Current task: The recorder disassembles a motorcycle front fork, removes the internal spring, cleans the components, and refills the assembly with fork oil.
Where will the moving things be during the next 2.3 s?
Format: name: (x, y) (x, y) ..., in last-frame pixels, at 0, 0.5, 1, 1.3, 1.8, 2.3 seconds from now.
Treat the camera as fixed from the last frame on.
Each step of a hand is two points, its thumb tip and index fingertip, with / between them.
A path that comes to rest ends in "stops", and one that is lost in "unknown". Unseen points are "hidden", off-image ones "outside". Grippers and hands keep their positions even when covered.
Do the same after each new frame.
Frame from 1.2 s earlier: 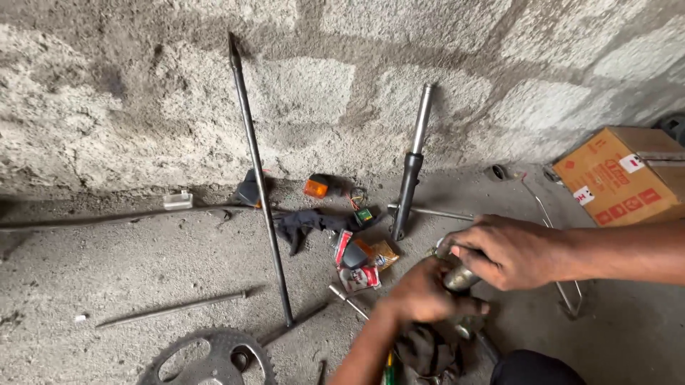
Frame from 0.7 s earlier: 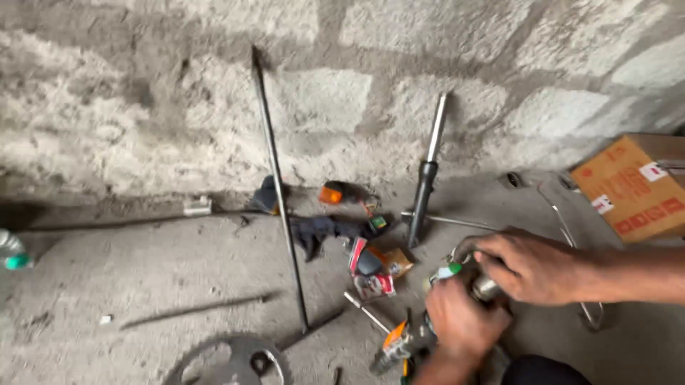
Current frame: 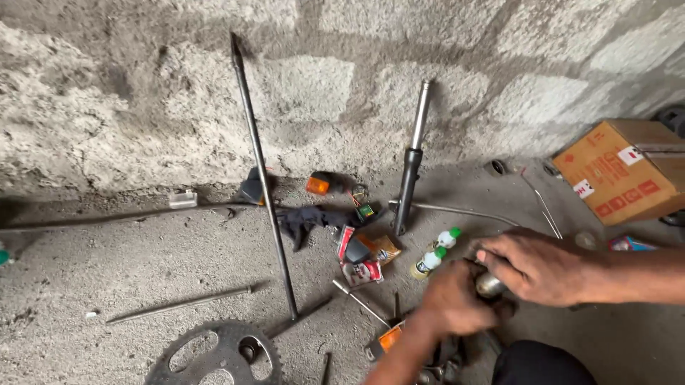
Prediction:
fork leg with orange reflector: (441, 314) (443, 312) (450, 288) (427, 291) (392, 239) (372, 281)
dark greasy rag: (447, 356) (447, 356) (447, 356) (447, 356) (447, 356) (418, 338)
left hand: (503, 303)/(482, 278) (506, 277)/(490, 269) (499, 275)/(470, 256) (478, 246)/(456, 239) (433, 210)/(405, 201) (403, 203)/(387, 204)
right hand: (491, 264)/(482, 249) (475, 245)/(471, 244) (486, 238)/(481, 215) (470, 211)/(504, 218) (427, 183)/(452, 206) (408, 345)/(412, 328)

